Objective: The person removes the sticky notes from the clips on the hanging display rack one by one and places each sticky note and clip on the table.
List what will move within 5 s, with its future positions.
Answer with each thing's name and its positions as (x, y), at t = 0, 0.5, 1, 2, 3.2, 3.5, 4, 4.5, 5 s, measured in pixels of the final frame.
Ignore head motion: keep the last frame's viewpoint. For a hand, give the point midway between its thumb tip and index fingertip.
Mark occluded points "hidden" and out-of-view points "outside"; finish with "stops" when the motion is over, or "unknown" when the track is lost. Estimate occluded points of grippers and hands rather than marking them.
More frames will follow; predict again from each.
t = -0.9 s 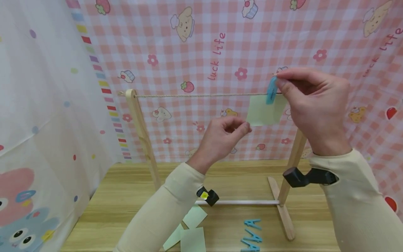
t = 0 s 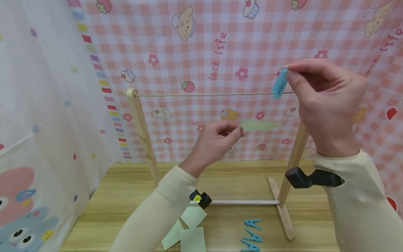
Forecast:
light green sticky note: (260, 125) (247, 133) (232, 137) (207, 164) (183, 200) (183, 204) (184, 212) (183, 218) (183, 224)
blue plastic clothespin: (280, 83) (278, 94) (275, 107) (273, 137) (269, 182) (267, 191) (265, 203) (266, 210) (265, 216)
left hand: (240, 132) (229, 141) (218, 148) (197, 174) (176, 212) (176, 216) (175, 224) (175, 229) (175, 231)
right hand: (283, 71) (282, 86) (280, 102) (279, 135) (270, 179) (269, 187) (265, 198) (264, 203) (263, 210)

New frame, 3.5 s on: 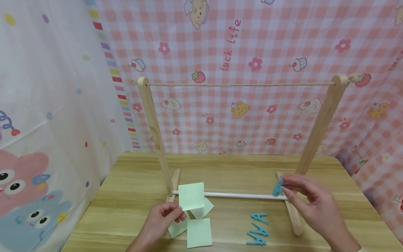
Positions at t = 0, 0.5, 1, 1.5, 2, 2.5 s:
light green sticky note: (191, 196) (192, 204) (191, 210) (191, 216) stops
blue plastic clothespin: (278, 187) (274, 199) (274, 206) (274, 212) (272, 216) (270, 219)
left hand: (183, 207) (183, 215) (183, 220) (183, 222) stops
right hand: (279, 184) (275, 194) (273, 199) (272, 206) (271, 209) (271, 214)

